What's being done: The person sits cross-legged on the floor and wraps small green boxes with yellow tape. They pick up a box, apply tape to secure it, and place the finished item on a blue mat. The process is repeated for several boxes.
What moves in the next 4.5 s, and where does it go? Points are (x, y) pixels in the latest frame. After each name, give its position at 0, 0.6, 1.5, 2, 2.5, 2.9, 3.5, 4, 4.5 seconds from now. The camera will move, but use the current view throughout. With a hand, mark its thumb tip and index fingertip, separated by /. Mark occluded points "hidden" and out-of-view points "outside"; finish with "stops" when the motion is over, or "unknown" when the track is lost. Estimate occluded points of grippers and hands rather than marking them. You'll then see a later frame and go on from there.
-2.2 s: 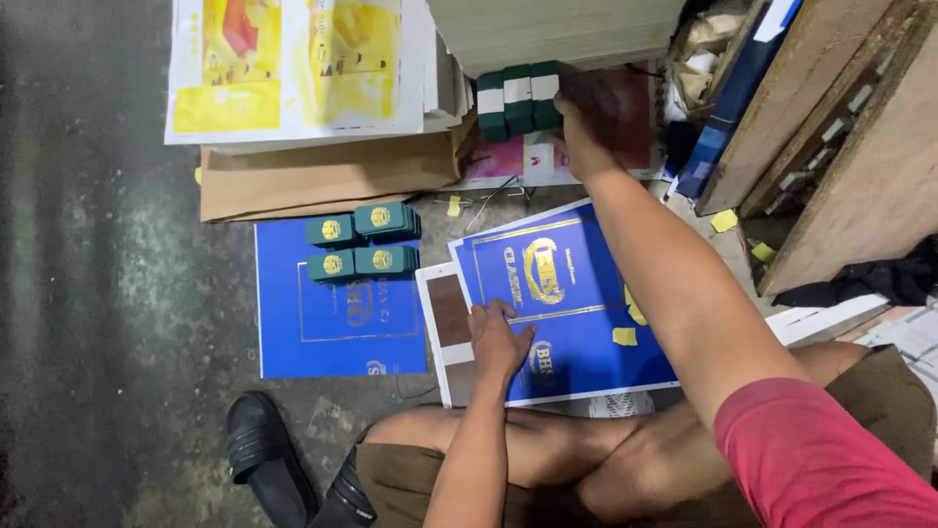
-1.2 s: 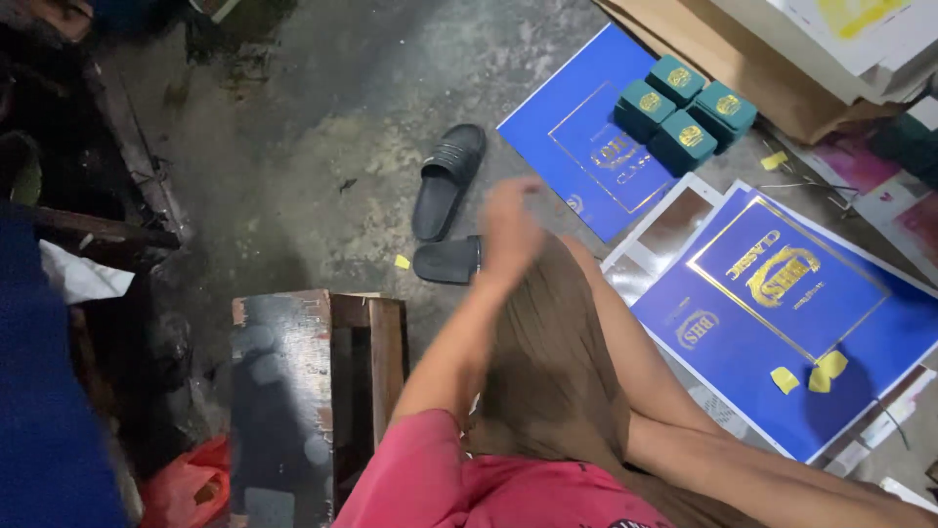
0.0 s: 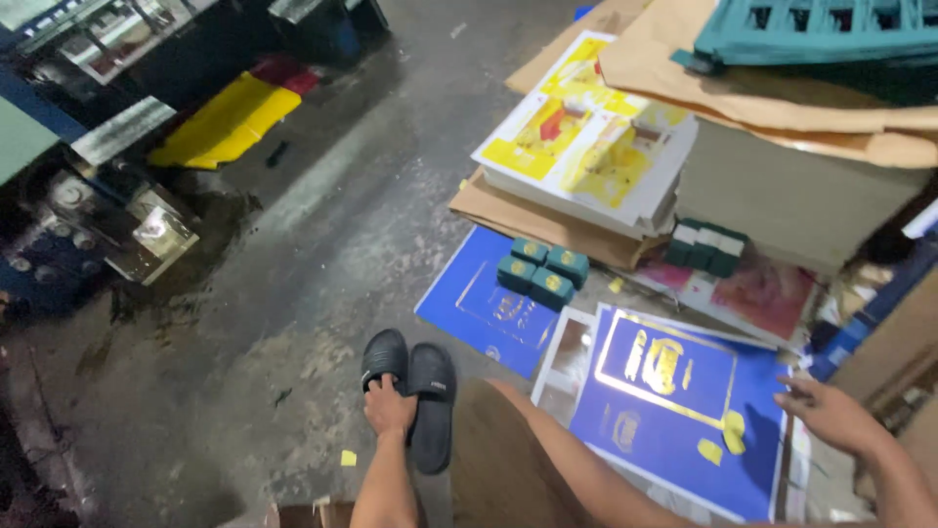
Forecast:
black slide sandal: (384, 375) (403, 408) (404, 415) (439, 402) stops
left hand: (407, 394)/(392, 380) (431, 428)/(404, 413) (439, 437)/(415, 420) (454, 412)/(440, 398) (467, 411)/(460, 396) (467, 410)/(462, 394) (585, 381)/(578, 368) (614, 374)/(615, 374) (605, 368)/(600, 369)
right hand: (776, 402)/(784, 387) (792, 418)/(795, 397) (800, 429)/(799, 409) (792, 436)/(790, 416) (782, 437)/(783, 413) (780, 435)/(781, 412) (816, 402)/(811, 389) outside outside

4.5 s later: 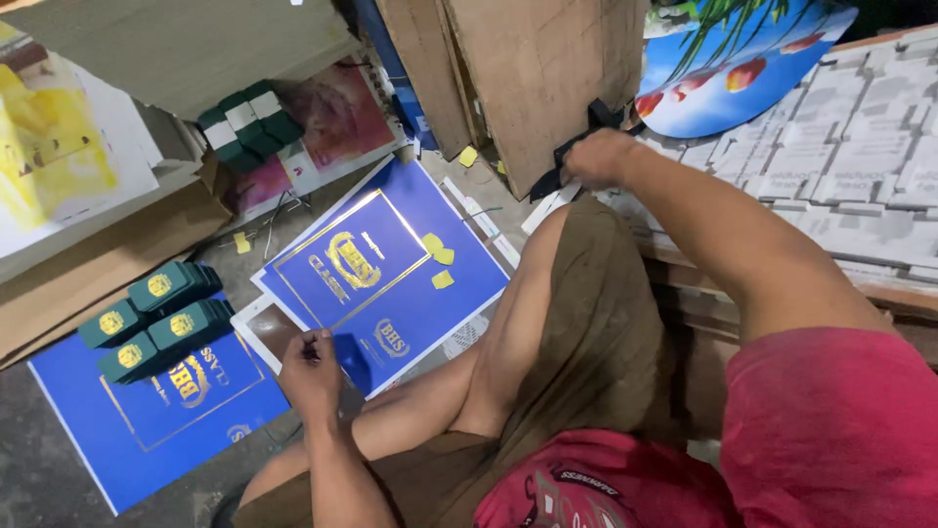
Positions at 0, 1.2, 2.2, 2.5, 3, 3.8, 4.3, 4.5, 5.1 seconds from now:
yellow and white tape strip: hidden hidden (537, 161) (535, 163) (533, 166) (367, 246) (371, 275) (392, 311) (392, 311)
left hand: (324, 335)/(325, 339) (331, 347)/(329, 353) (512, 182)/(502, 165) (516, 181)/(510, 171) (526, 180)/(521, 179) (408, 323)/(403, 314) (424, 321)/(410, 320) (328, 318)/(338, 323) (182, 362)/(175, 361)
right hand: (576, 176)/(572, 183) (535, 181)/(547, 189) (547, 155)/(546, 150) (544, 158)/(544, 155) (544, 165)/(538, 156) (480, 165)/(468, 152) (435, 272)/(419, 247) (394, 266)/(387, 245) (181, 309)/(213, 297)

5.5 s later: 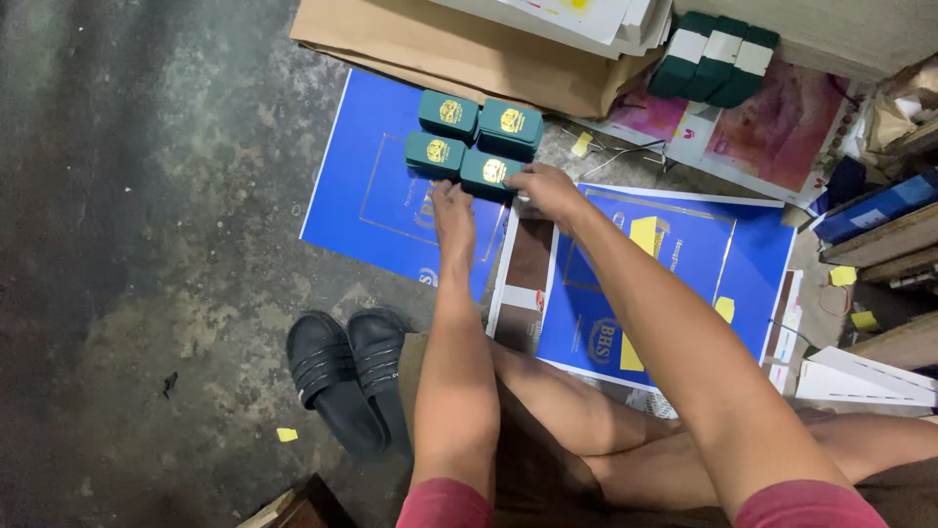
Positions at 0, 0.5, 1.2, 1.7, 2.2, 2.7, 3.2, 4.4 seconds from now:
small green box with gold logo: (492, 175) (496, 194) (501, 216) (505, 227) (593, 279) (608, 305) (625, 300) (615, 299)
left hand: (467, 196)/(446, 183) (489, 207)/(469, 212) (499, 229)/(481, 213) (504, 254)/(481, 218) (585, 318)/(579, 261) (599, 331)/(596, 258) (616, 322)/(602, 270) (604, 320)/(602, 270)
right hand: (502, 180)/(523, 169) (513, 195)/(514, 194) (525, 212)/(512, 209) (538, 243)/(515, 187) (614, 291)/(592, 244) (601, 313)/(601, 260) (627, 319)/(614, 263) (618, 314)/(603, 255)

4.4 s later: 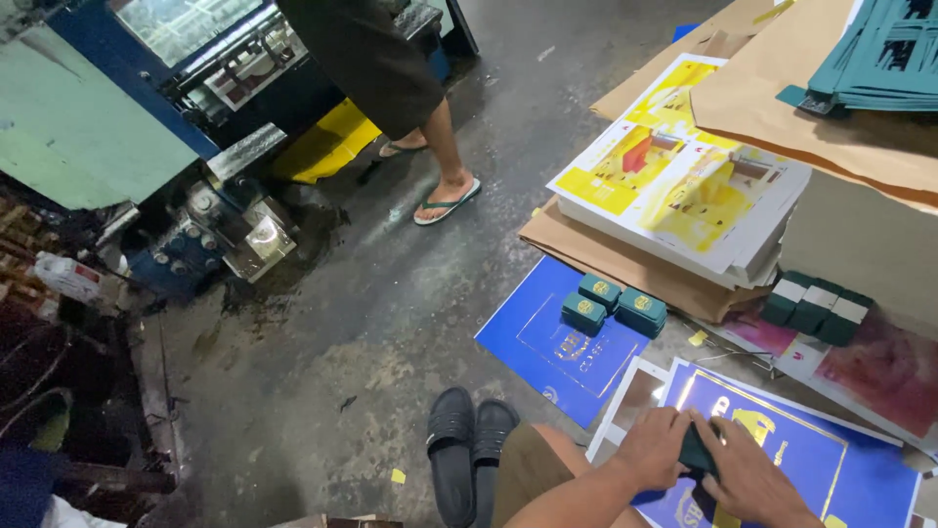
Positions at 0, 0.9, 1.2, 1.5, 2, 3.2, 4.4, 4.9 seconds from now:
yellow and white tape strip: (720, 475) (720, 475) (720, 475) (720, 475) (720, 475) (720, 475) (720, 475) (762, 469)
small green box with gold logo: (696, 449) (699, 447) (684, 450) (696, 452) (695, 449) (750, 456) stops
left hand: (684, 466)/(687, 416) (685, 470)/(681, 416) (690, 464)/(679, 417) (689, 471)/(682, 425) (681, 466)/(691, 422) (748, 458)/(713, 441) (697, 467)/(711, 453) (715, 520)/(726, 502)
right hand: (702, 480)/(693, 412) (703, 473)/(691, 414) (689, 471)/(670, 408) (696, 475)/(688, 413) (694, 476)/(699, 415) (762, 471)/(772, 466) (785, 524)/(777, 524) (729, 520)/(739, 522)

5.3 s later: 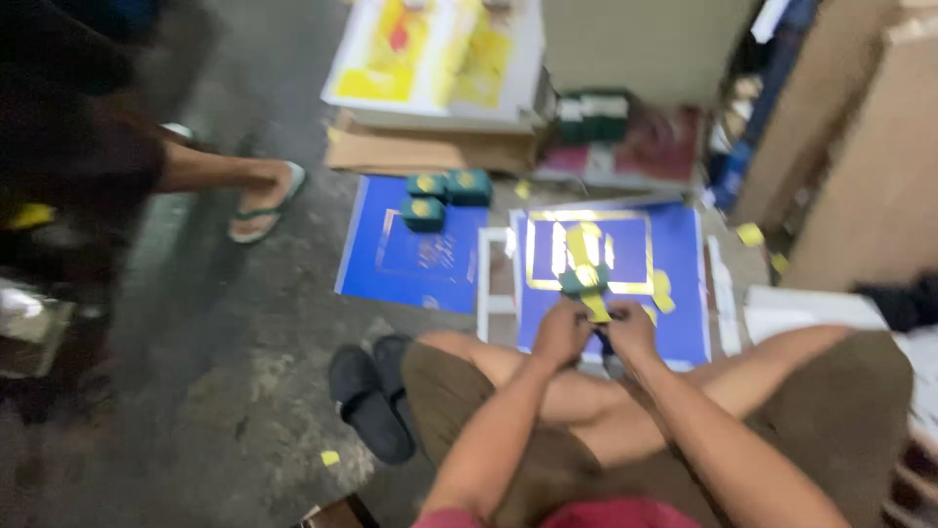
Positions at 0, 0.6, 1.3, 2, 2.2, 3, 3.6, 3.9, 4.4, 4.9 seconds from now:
yellow and white tape strip: (589, 289) (582, 258) (587, 282) (589, 262) stops
left hand: (585, 326)/(591, 320) (579, 308)/(577, 300) (583, 321)/(586, 322) (585, 310)/(590, 310) stops
right hand: (613, 317)/(608, 313) (597, 305)/(597, 301) (596, 317)/(601, 308) (596, 313)/(595, 305) (596, 311)/(593, 304) (595, 311)/(593, 304) (595, 311)/(594, 304) (600, 316)/(609, 309) stops

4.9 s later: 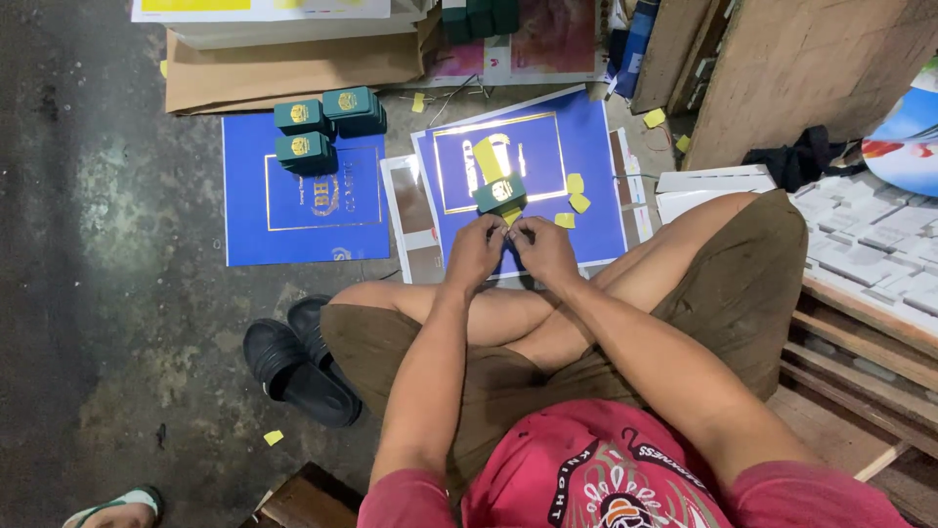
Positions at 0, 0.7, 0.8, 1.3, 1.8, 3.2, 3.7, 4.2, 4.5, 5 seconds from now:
yellow and white tape strip: (494, 172) (494, 169) (493, 169) (490, 175) (490, 173) (492, 177) (490, 175) (511, 216) stops
left hand: (501, 228)/(504, 229) (502, 233)/(505, 229) (503, 235)/(503, 232) (502, 237)/(505, 234) (505, 235)/(506, 232) (515, 229)/(513, 239) (511, 231)/(511, 237) (508, 244)/(497, 244) (479, 221)/(459, 200) (470, 197)/(476, 202)
right hand: (517, 234)/(513, 228) (518, 235)/(514, 229) (517, 237)/(514, 230) (517, 235)/(513, 230) (517, 234)/(516, 229) (532, 235)/(525, 239) (532, 231)/(530, 223) (565, 190)/(578, 171) (520, 163)/(527, 181) (511, 189)/(515, 191)

